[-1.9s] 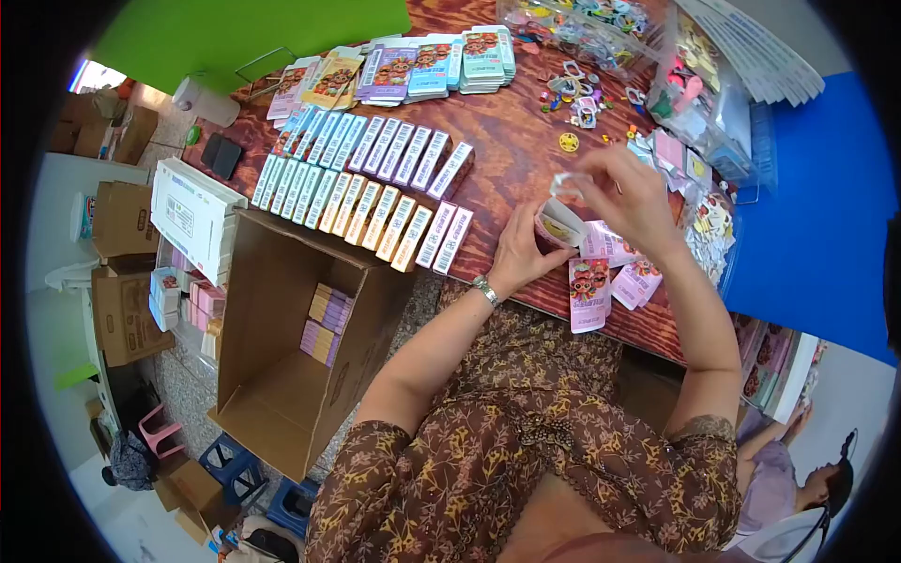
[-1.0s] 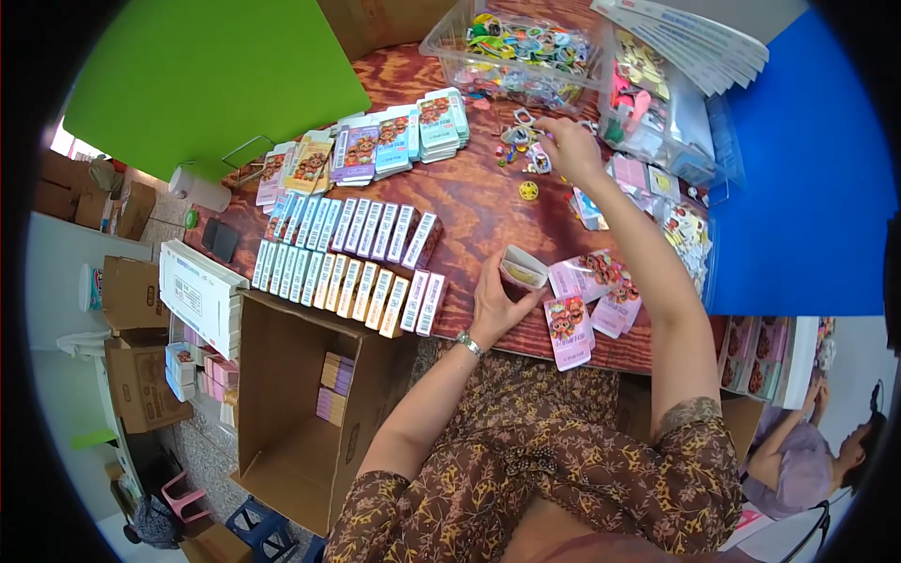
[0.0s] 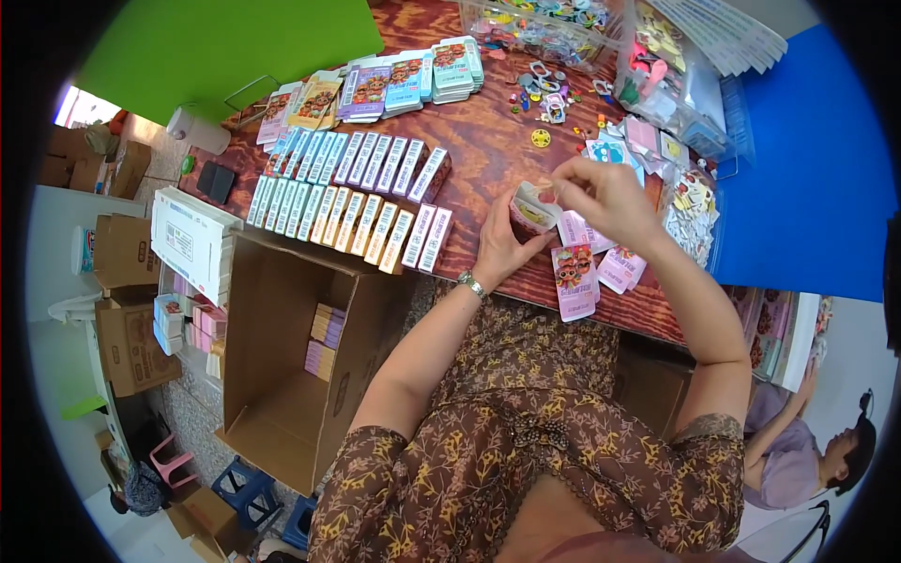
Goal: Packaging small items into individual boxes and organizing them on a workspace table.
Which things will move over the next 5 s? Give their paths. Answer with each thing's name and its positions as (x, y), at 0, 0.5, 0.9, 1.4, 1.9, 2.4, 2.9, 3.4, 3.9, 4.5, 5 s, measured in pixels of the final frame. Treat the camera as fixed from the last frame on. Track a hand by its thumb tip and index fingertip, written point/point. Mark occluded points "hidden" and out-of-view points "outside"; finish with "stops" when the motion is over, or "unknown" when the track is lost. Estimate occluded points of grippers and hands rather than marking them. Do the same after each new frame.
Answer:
pink printed packaging box: (534, 211) (533, 208) (530, 206) (521, 204) (518, 204) (515, 202) (512, 201) (515, 201) (518, 202) (526, 209) (535, 209)
right hand: (559, 184)/(557, 181) (558, 201)/(554, 193) (544, 222)/(537, 202) (566, 206)/(569, 177) (672, 191)/(678, 188) (675, 211)/(676, 204) (657, 224)/(662, 209) (662, 217)/(661, 212) (683, 210)/(687, 208) (540, 206)/(536, 190) (566, 223)/(565, 207)

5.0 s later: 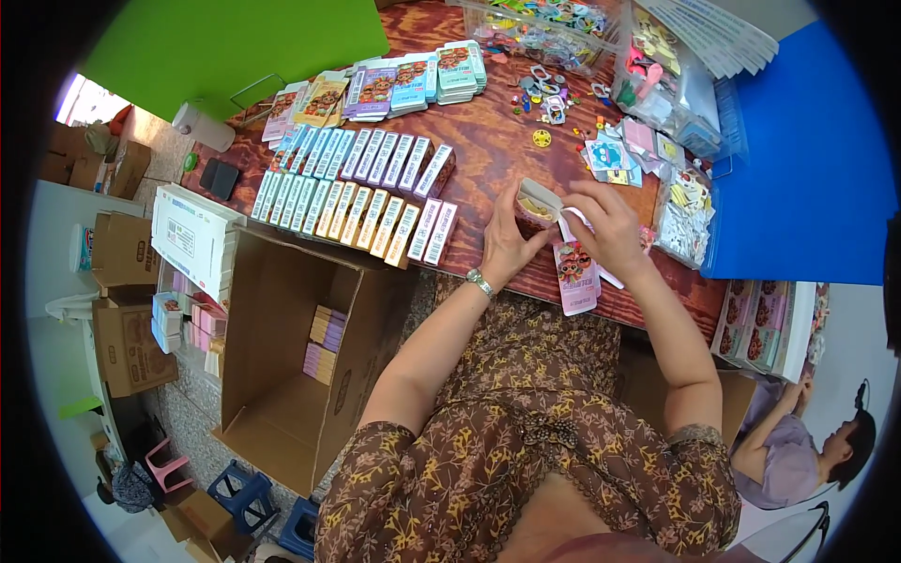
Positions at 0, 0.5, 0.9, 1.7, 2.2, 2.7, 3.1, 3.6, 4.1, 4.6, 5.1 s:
pink printed packaging box: (536, 205) (545, 209) (537, 212) (533, 216) (528, 213) (524, 211) (521, 213) (531, 211) (536, 216) (494, 222) (483, 229)
left hand: (551, 232)/(515, 180) (533, 233)/(528, 195) (526, 233)/(520, 198) (518, 227)/(518, 210) (516, 226)/(511, 211) (518, 223)/(511, 207) (512, 224)/(511, 203) (517, 225)/(519, 210) (523, 229)/(523, 217) (480, 227)/(492, 197) (484, 225)/(497, 197)
right hand: (566, 217)/(565, 201) (548, 230)/(547, 217) (544, 228)/(536, 198) (553, 211)/(542, 204) (550, 220)/(541, 210) (541, 215)/(532, 204) (546, 228)/(529, 213) (557, 220)/(551, 207) (556, 232)/(548, 216) (583, 243)/(573, 217) (571, 271)/(557, 232)

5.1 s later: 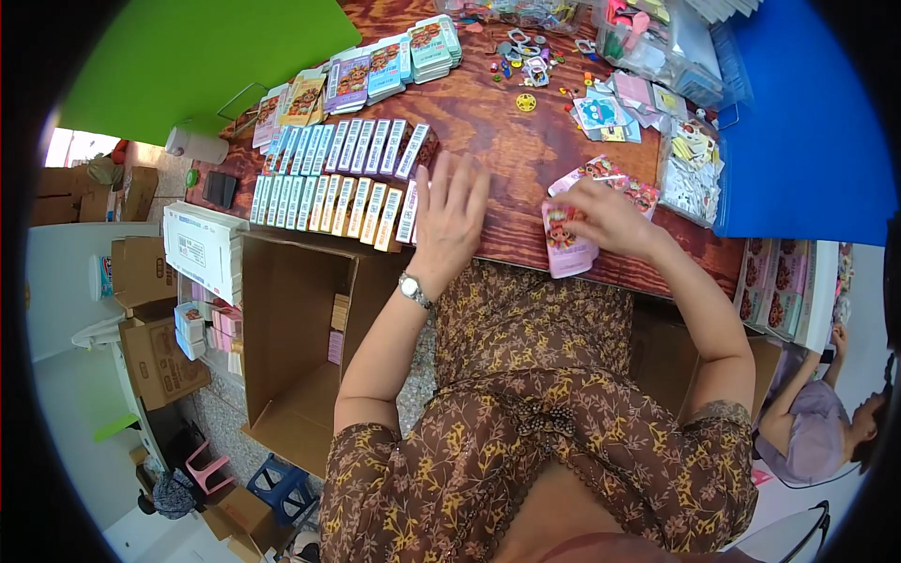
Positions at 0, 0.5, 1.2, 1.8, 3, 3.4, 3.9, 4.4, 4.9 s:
pink printed packaging box: (567, 239) (536, 202) (535, 178) (519, 187) (535, 179) (532, 179) (521, 183) (529, 177) (528, 177)
blue cartoon card packet: (598, 113) (598, 113) (597, 101) hidden (537, 188) (533, 185) hidden hidden hidden
white plastic ring trinket: hidden hidden (537, 75) (537, 75) (518, 78) (524, 92) (527, 127) (530, 175) (531, 176)
left hand: (470, 200)/(479, 169) (562, 219)/(509, 159) (550, 205)/(516, 164) (550, 201)/(520, 177) (550, 207)/(515, 165) (552, 204)/(518, 167) (553, 202)/(519, 161) stops
right hand: (570, 238)/(551, 198) (545, 180)/(530, 176) (613, 111)/(614, 96) (543, 190)/(524, 178) (517, 79)/(514, 65) (526, 90)/(517, 79) (536, 180)/(520, 166) (547, 169)/(540, 160) (562, 175)/(535, 155)

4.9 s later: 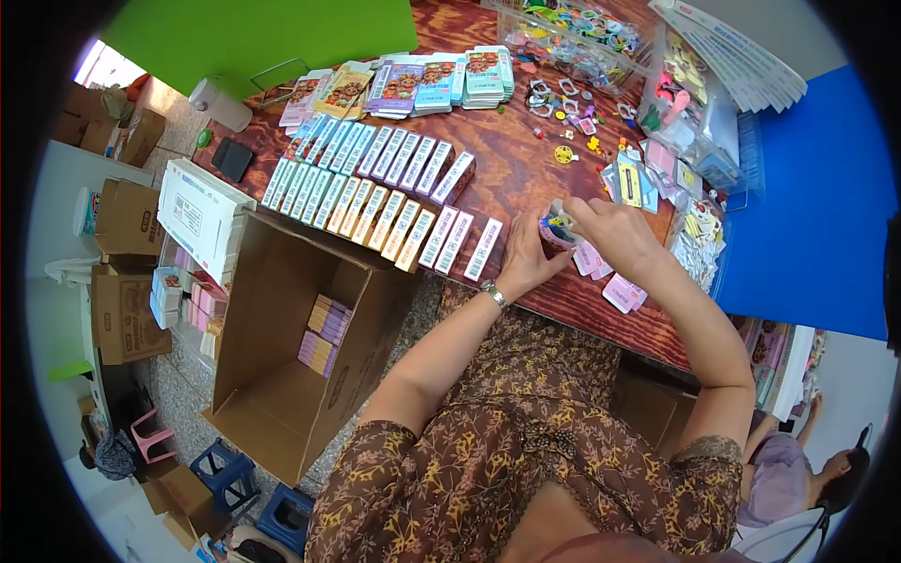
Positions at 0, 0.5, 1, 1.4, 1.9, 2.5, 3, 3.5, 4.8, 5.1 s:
right hand: (588, 232)/(568, 209) (570, 229)/(558, 212) (577, 235)/(574, 223) (700, 205)/(701, 199) (697, 207)/(704, 212) (695, 246)/(697, 240) (672, 254)/(673, 237) (671, 252)/(671, 239) (572, 261)/(573, 249) (562, 270)/(562, 255)

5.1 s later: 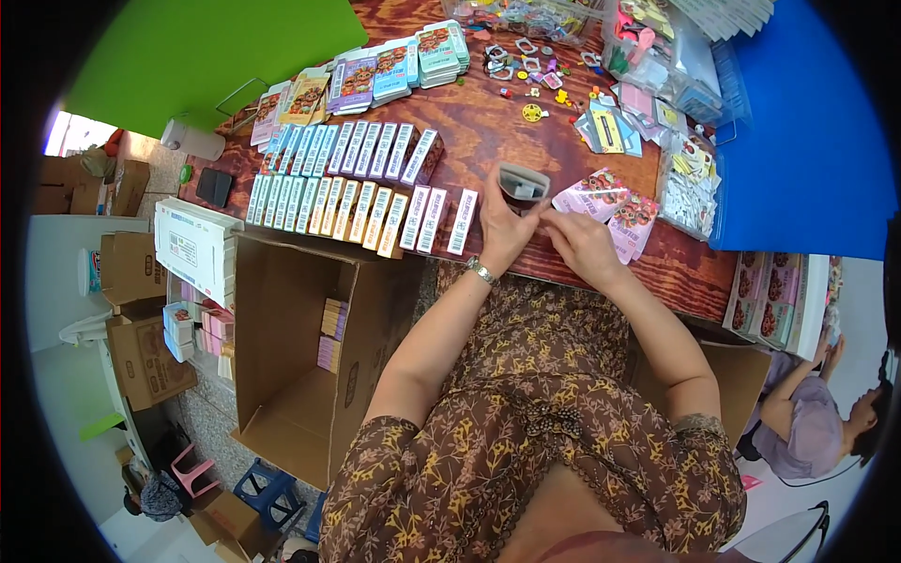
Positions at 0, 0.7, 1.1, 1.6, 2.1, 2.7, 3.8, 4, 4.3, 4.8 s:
pink printed packaging box: (522, 187) (513, 163) (539, 202) (532, 198) (536, 209) (542, 202) (546, 217) (544, 216) stops
left hand: (547, 206)/(502, 162) (546, 182)/(491, 144) (548, 210)/(509, 162) (544, 207)/(502, 164) (548, 231)/(512, 184) (550, 229)/(517, 188) (534, 232)/(526, 217) stops
right hand: (551, 230)/(547, 215) (517, 223)/(523, 205) (523, 225)/(524, 204) (555, 242)/(549, 228) (556, 228)/(550, 213) (567, 227)/(566, 208) (570, 218)/(567, 208) (564, 213)/(561, 202) (566, 222)/(554, 212) (557, 223)/(547, 208)

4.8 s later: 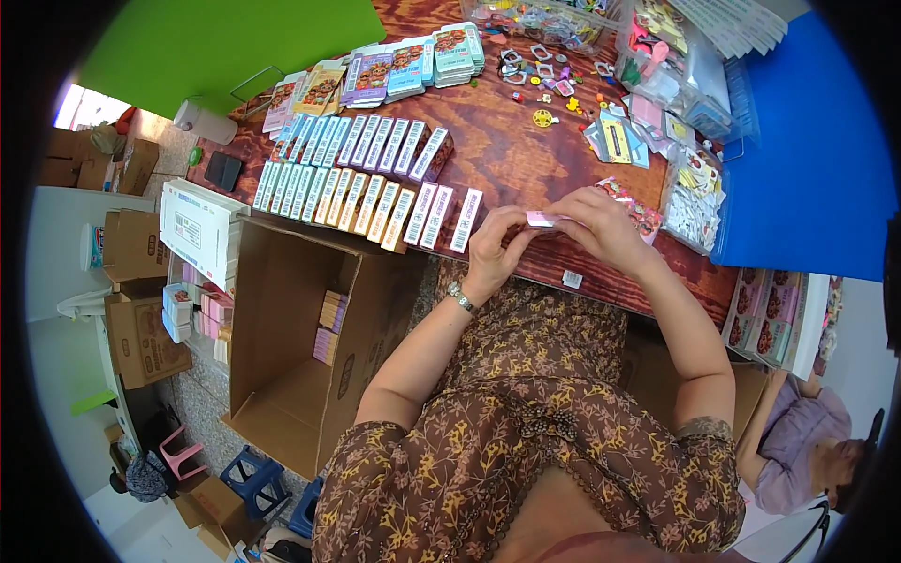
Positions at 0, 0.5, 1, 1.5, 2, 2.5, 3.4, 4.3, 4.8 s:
pink printed packaging box: (542, 220) (539, 219) (551, 221) (546, 220) (494, 197) (488, 224) stops
pink printed packaging box: (610, 190) (610, 190) (610, 190) (610, 190) (610, 190) (587, 205) (605, 206) (563, 194) (546, 176)
yellow card packet: (615, 142) (615, 142) (615, 142) (615, 142) (615, 142) (615, 142) (616, 138) (562, 200) (564, 204)
left hand: (533, 232)/(527, 218) (530, 232)/(523, 216) (532, 232)/(536, 219) (536, 235)/(543, 221) (494, 209)/(504, 192) (523, 231)/(509, 177) (580, 239)/(554, 194) (572, 230)/(543, 185) (568, 228)/(546, 184)
right hand: (560, 227)/(551, 212) (558, 235)/(543, 219) (570, 232)/(564, 215) (570, 234)/(564, 222) (601, 202)/(608, 161) (610, 198)/(610, 157) (608, 152)/(634, 145) (597, 218)/(581, 201) (564, 212)/(557, 200)

